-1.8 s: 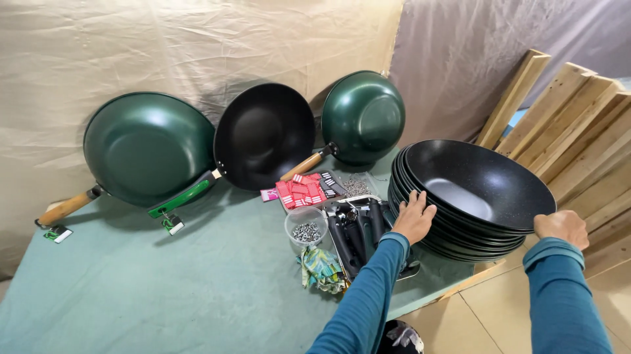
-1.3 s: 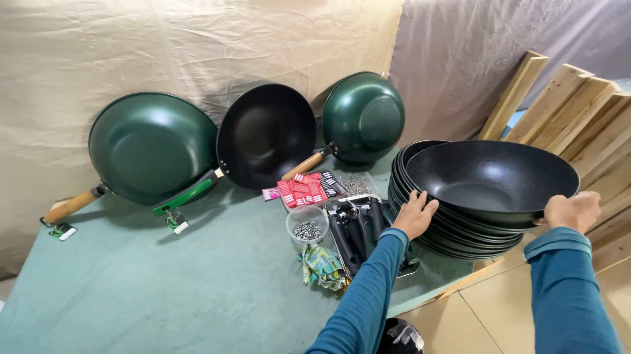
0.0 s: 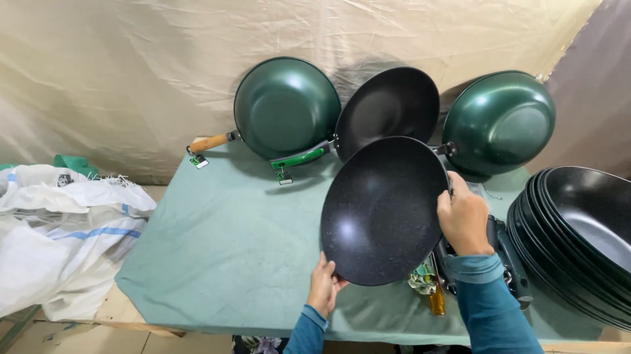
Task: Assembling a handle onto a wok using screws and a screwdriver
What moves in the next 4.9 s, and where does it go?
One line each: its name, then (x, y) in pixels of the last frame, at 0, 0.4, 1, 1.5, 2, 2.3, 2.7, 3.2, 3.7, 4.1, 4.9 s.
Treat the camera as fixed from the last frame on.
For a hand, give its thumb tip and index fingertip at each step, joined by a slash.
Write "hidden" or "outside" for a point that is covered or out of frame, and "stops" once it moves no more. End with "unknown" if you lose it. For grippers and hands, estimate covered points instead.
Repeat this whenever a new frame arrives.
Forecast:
dark green wok with black interior: (385, 210) (377, 211) (314, 238) (318, 241) (322, 243) (323, 235) (322, 236) (322, 226) (322, 224) (322, 225) (320, 233)
green patterned cloth: (423, 277) (423, 277) (423, 277) (423, 277) (423, 277) (423, 277) (423, 277) (405, 256) (378, 274) (329, 295) (321, 303)
left hand: (333, 262)/(329, 246) (372, 282)/(380, 274) unknown
right hand: (446, 194)/(448, 171) (390, 177)/(379, 145) (250, 242)/(246, 230) (283, 240)/(280, 234) (391, 251)/(387, 252) (380, 268)/(380, 278) (378, 269)/(376, 278) (401, 279)/(404, 259) (388, 288)/(382, 269) (324, 301)/(330, 280) (327, 297)/(328, 296)

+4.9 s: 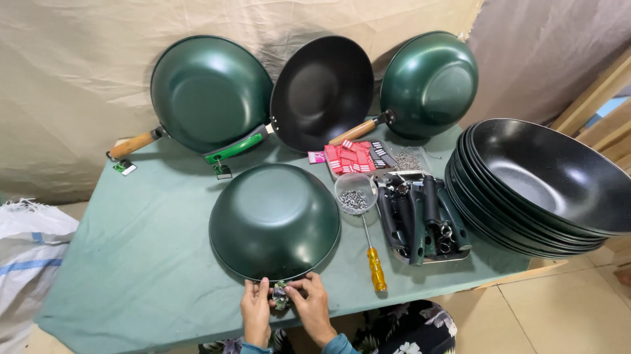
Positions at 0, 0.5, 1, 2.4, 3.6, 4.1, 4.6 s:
black handle with metal bracket: (387, 214) (387, 214) (387, 210) (275, 203) (270, 212) stops
left hand: (264, 278)/(264, 275) (328, 279)/(323, 261) (390, 235)/(388, 225) (271, 203)/(272, 196) (265, 200)/(263, 192) (310, 202)/(317, 188) (349, 208)/(349, 202)
right hand: (287, 287)/(288, 285) (355, 277)/(349, 268) (389, 239)/(391, 225) (279, 241)/(275, 223) (352, 203)/(349, 195) (353, 208)/(352, 200) (354, 197)/(353, 200)

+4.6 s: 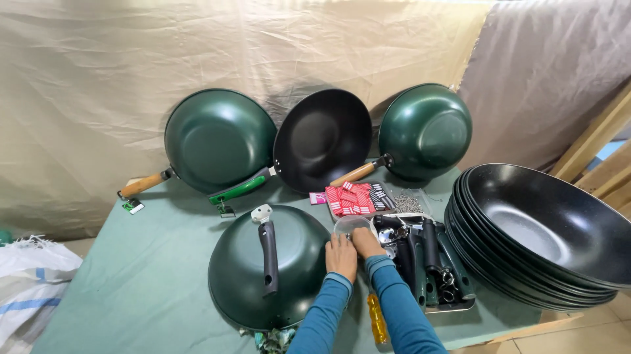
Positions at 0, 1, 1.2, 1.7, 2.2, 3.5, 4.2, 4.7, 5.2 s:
black handle with metal bracket: (267, 251) (267, 251) (267, 251) (267, 251) (267, 251) (267, 251) (267, 251) (263, 254) (305, 283)
left hand: (349, 248)/(349, 243) (349, 231)/(350, 224) (354, 229)/(356, 223) (355, 230)/(354, 226) (347, 233)/(352, 227) (344, 233)/(351, 224) (242, 321)/(246, 311) (238, 330)/(241, 328) (255, 327)/(229, 314)
right hand: (354, 237)/(354, 240) (357, 228)/(356, 222) (358, 227)/(355, 221) (358, 229)/(355, 223) (359, 226)/(356, 222) (356, 227)/(354, 221) (271, 255)/(280, 280) (261, 271)/(280, 292) (305, 307)/(313, 329)

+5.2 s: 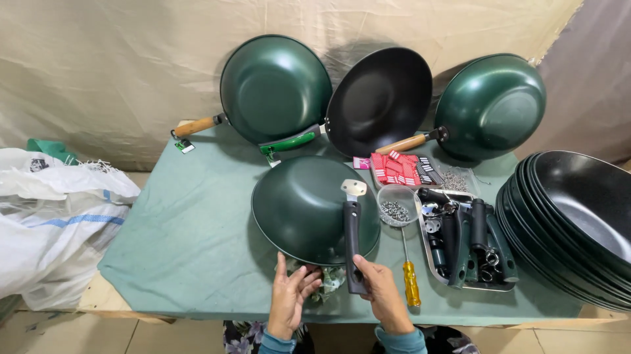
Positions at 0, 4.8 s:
black handle with metal bracket: (353, 236) (338, 299)
left hand: (304, 267)/(278, 253) (330, 260)/(339, 261)

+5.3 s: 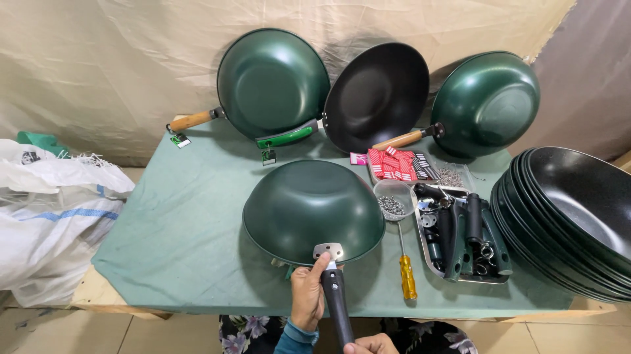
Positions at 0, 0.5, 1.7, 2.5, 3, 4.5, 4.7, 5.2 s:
black handle with metal bracket: (335, 293) (333, 294) (328, 291) stops
left hand: (327, 253)/(336, 256) (326, 254)/(334, 260) (320, 248)/(331, 254) (321, 246)/(332, 259) (317, 245)/(323, 250) (321, 247)/(330, 254) stops

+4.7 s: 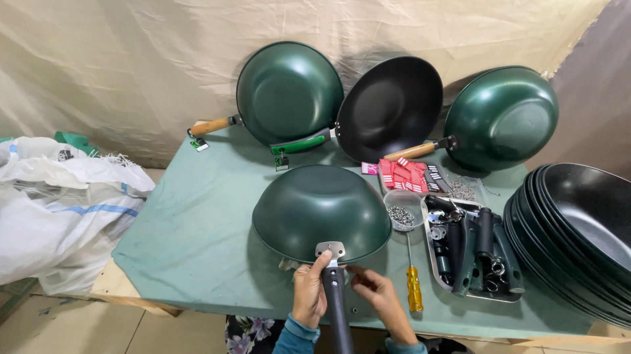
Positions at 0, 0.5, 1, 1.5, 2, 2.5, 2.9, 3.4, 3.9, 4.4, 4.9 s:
small metal screw and nut: (354, 311) hidden hidden hidden hidden (337, 251) (339, 247) (343, 249) hidden hidden hidden
right hand: (355, 288)/(349, 274) (365, 315)/(354, 298) (362, 299)/(363, 294) (336, 248)/(331, 240) (336, 247)/(334, 245) (338, 250)/(342, 244) (357, 249)/(341, 247) (358, 250)/(344, 253) (338, 247)/(333, 244) (341, 243)/(338, 245) (341, 245)/(332, 246)

